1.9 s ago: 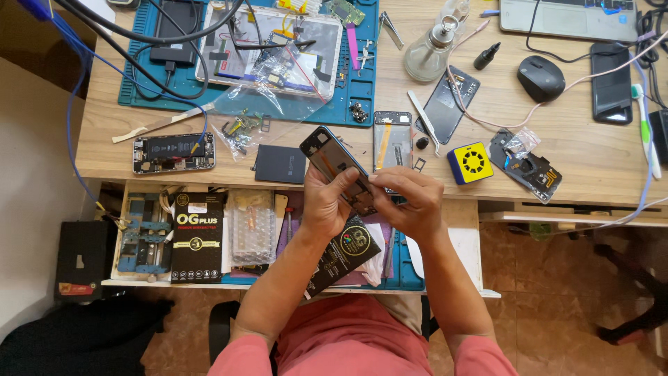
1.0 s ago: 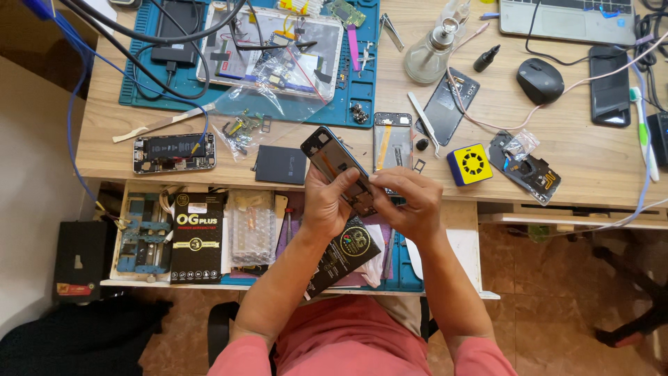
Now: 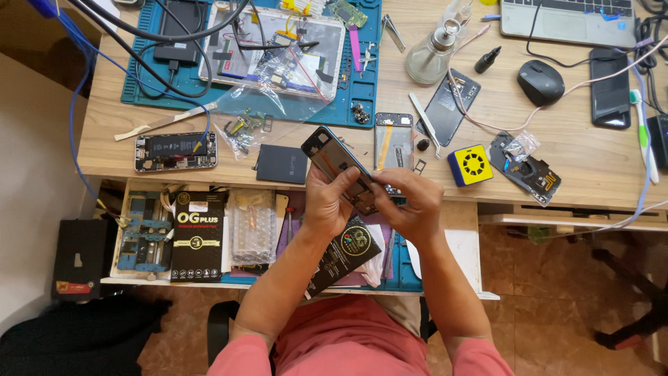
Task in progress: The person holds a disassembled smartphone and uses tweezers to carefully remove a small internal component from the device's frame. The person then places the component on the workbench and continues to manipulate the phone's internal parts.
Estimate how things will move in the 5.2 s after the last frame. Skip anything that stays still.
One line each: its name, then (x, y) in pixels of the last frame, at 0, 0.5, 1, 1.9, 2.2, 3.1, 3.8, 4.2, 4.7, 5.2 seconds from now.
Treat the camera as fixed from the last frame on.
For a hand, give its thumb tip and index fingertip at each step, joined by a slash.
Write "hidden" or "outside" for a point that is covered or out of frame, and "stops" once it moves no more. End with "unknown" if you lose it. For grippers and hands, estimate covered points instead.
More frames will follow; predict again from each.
disassembled smartphone frame with orange flex cable: (342, 170) (342, 169) (341, 170) (344, 170) (341, 170) (340, 170) (343, 170) (343, 171) (365, 196) (364, 200)
left hand: (357, 171)/(339, 152) (355, 169)/(338, 148) (357, 169)/(338, 149) (354, 169)/(338, 149) (352, 167)/(337, 149) (347, 165)/(333, 149) (353, 166)/(339, 148) (346, 165)/(332, 152) (357, 191)/(361, 162) (366, 185)/(381, 177)
right hand: (369, 183)/(372, 178) (371, 181)/(371, 181) (372, 181)/(370, 180) (383, 193)/(379, 168) (366, 194)/(371, 171) (356, 196)/(363, 174) (363, 198)/(370, 170) (366, 186)/(371, 171) (390, 192)/(389, 176) (389, 192)/(388, 177)

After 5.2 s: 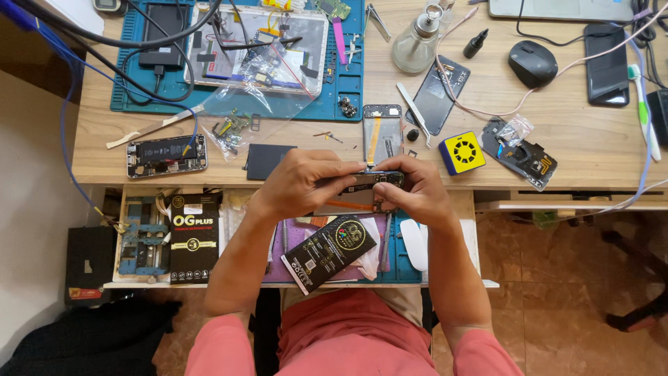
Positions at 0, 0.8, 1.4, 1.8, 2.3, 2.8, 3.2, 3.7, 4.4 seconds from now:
disassembled smartphone frame with orange flex cable: (352, 192) (348, 197) (345, 198) (344, 197) (333, 187) (290, 170) (260, 152) (267, 156) (268, 157)
left hand: (351, 178)/(365, 168) (349, 185)/(365, 176) (345, 187)/(362, 175) (345, 186)/(358, 177) (324, 175)/(332, 167) (280, 159)/(283, 150) (239, 142)/(238, 131) (250, 147)/(251, 136) (249, 145)/(251, 134)
right hand: (378, 184)/(376, 168) (372, 191)/(371, 176) (371, 190)/(368, 174) (371, 186)/(368, 169) (417, 158)/(421, 127) (482, 159)/(478, 159) (412, 180)/(410, 181) (339, 143)/(340, 136) (340, 132)/(346, 138)

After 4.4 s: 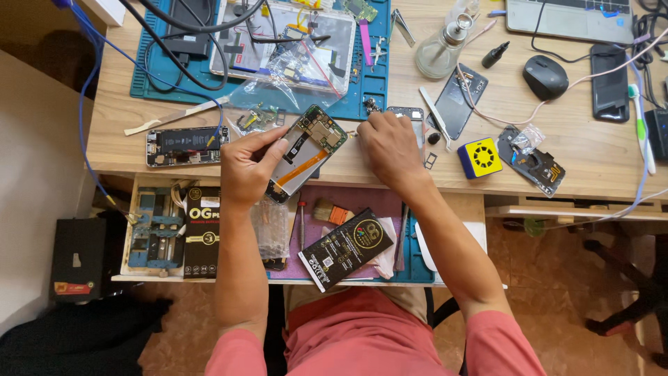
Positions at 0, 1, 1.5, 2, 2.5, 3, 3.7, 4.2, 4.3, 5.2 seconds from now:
disassembled smartphone frame with orange flex cable: (302, 153) (308, 157) (307, 157) (311, 162) (351, 173) (370, 172) (364, 179) (365, 190) (365, 193) (369, 204)
tiny thin dark side-button strip: hidden hidden hidden (380, 140) (406, 162) (420, 158) (401, 160) (390, 163) (387, 168) (385, 182)
left hand: (284, 140)/(287, 128) (291, 145)/(296, 134) (292, 145)/(297, 135) (299, 149)/(305, 138) (343, 159)/(352, 149) (363, 159)/(373, 150) (360, 165)/(369, 156) (362, 175)/(372, 166) (363, 180)/(373, 170) (365, 189)/(380, 181)
right hand: (364, 132)/(370, 138) (364, 129)/(366, 130) (361, 132)/(361, 135) (383, 131)/(381, 127) (415, 157)/(416, 149) (432, 154)/(432, 147) (404, 164)/(409, 154) (399, 165)/(396, 164) (396, 167)/(395, 166) (395, 187)/(392, 182)

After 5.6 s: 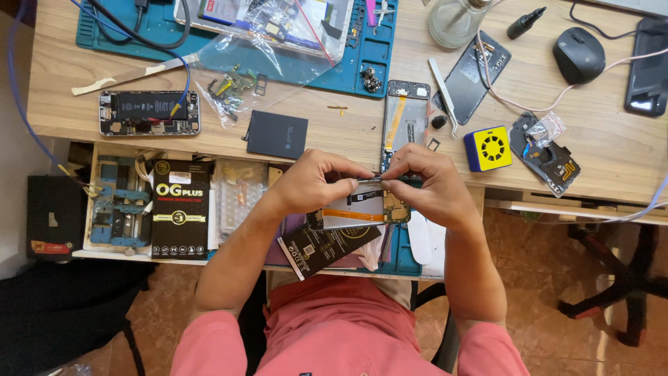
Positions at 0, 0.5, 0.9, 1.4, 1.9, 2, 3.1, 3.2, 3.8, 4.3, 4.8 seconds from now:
right hand: (386, 184)/(385, 178) (385, 183)/(381, 179) (385, 183)/(381, 178) (381, 183)/(379, 178) (379, 182)/(381, 178) (379, 182)/(380, 179) (376, 185)/(376, 177) (375, 185)/(377, 176) (377, 185)/(374, 173) (376, 178)/(378, 158) (376, 180)/(375, 154)

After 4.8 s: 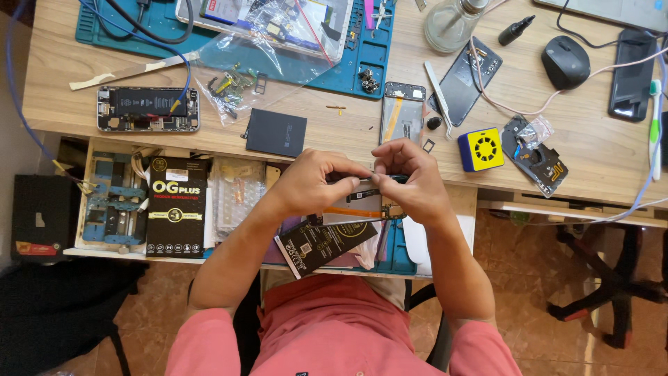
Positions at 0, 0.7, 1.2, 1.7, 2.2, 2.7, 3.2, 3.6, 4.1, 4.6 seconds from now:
right hand: (374, 178)/(373, 153) (385, 166)/(378, 152) (390, 167)/(384, 149) (383, 170)/(382, 157) (383, 174)/(381, 166) (385, 174)/(383, 162) (395, 175)/(385, 154) (386, 176)/(388, 165) (381, 179)/(384, 172) (383, 178)/(387, 171)

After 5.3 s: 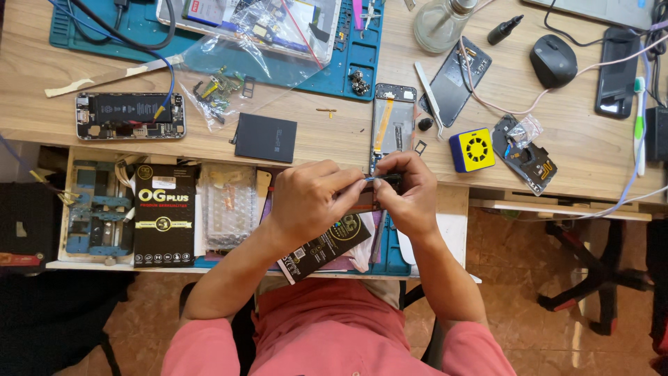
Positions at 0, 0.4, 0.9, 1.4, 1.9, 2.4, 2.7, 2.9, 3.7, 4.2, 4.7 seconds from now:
left hand: (363, 179)/(364, 177) (360, 178)/(359, 180) (362, 178)/(361, 178) (361, 179)/(361, 181) (358, 178)/(358, 180) (358, 179)/(359, 181) (360, 181)/(362, 181) (359, 181)/(363, 179) (354, 191)/(362, 182) stops
right hand: (379, 179)/(384, 165) (373, 183)/(378, 159) (375, 181)/(379, 155) (374, 183)/(378, 153) (375, 185)/(379, 152) (377, 185)/(380, 153) (367, 188)/(365, 160) (366, 188)/(368, 176) (366, 187)/(368, 158) stops

